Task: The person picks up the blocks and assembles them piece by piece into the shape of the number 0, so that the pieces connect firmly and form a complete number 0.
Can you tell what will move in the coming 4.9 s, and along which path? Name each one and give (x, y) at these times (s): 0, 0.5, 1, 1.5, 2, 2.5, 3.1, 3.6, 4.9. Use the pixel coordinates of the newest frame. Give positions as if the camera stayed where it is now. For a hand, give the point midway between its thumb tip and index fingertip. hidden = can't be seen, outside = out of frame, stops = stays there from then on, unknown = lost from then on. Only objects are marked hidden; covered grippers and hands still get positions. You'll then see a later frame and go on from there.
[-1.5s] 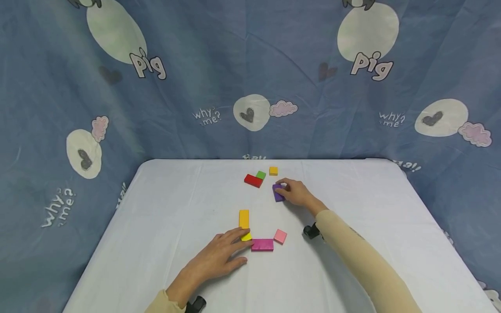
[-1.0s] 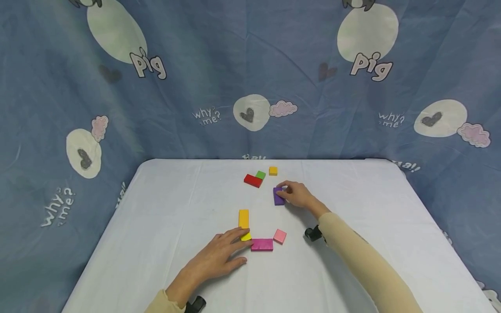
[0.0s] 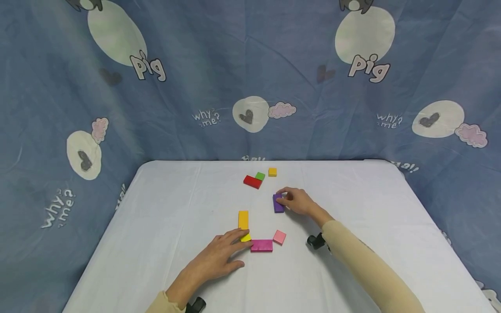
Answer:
purple rectangular block: (279, 203) (279, 209) (279, 212) (279, 215) (278, 218) stops
right hand: (270, 197) (270, 202) (270, 205) (271, 208) (271, 211) (271, 212) (271, 213) (271, 213) (265, 179)

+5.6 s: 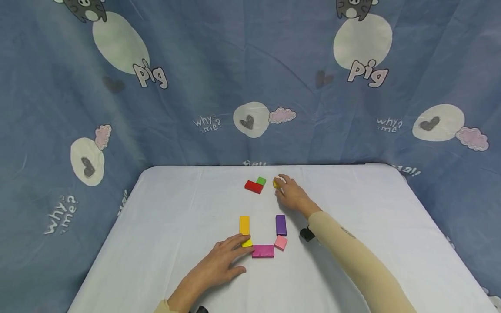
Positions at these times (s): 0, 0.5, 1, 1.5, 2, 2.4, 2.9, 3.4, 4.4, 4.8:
orange-yellow square block: (276, 183) (276, 185) (275, 187) (275, 191) (275, 192) (274, 193) (275, 195) (274, 197) (275, 201) (274, 202)
right hand: (267, 184) (268, 185) (268, 185) (268, 187) (266, 188) (267, 190) (267, 191) (268, 193) (268, 196) (268, 197)

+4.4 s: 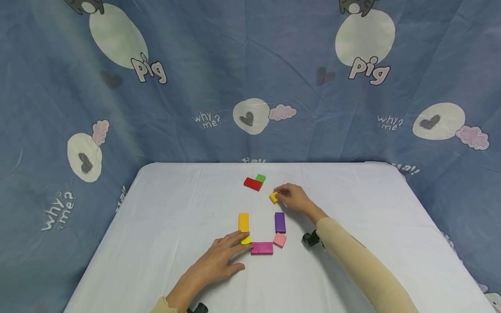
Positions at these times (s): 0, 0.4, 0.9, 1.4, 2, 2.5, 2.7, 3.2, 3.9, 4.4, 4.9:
right hand: (268, 193) (267, 195) (267, 197) (268, 200) (268, 202) (267, 203) (268, 201) (271, 222) unknown

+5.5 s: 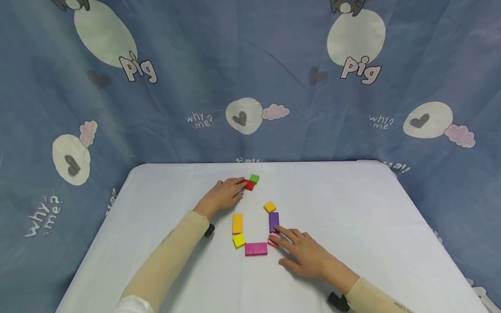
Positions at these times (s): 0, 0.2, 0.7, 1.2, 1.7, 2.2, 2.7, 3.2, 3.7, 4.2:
green square block: (254, 178) (254, 178) (254, 178) (253, 180) (252, 187) (250, 191) (249, 195) (248, 198) (248, 199) (245, 202)
left hand: (238, 188) (235, 188) (243, 184) (246, 187) (244, 192) (244, 196) (243, 197) (241, 198) (241, 196) (238, 200)

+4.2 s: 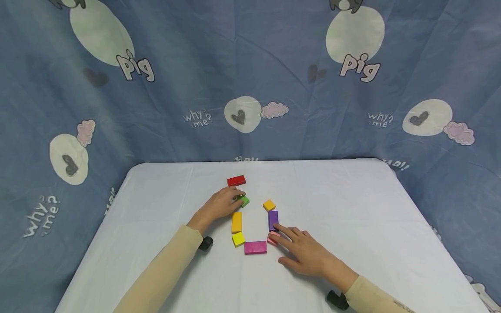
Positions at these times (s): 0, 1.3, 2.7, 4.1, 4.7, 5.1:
red rectangular block: (236, 181) (236, 181) (237, 181) (243, 187) (244, 189) (247, 193)
left hand: (237, 199) (235, 203) (230, 188) (230, 185) (231, 186) (235, 189)

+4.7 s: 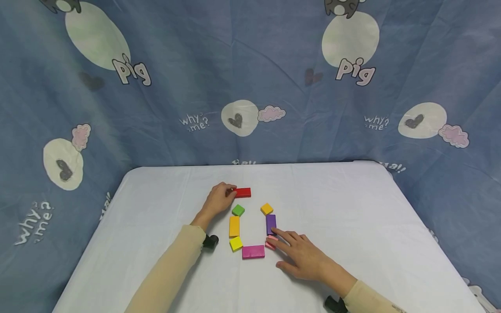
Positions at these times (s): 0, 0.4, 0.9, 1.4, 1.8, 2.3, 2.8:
red rectangular block: (242, 192) (245, 196) (247, 197) (249, 199) (251, 201) stops
left hand: (229, 190) (233, 192) (234, 193) (236, 196) (238, 197) stops

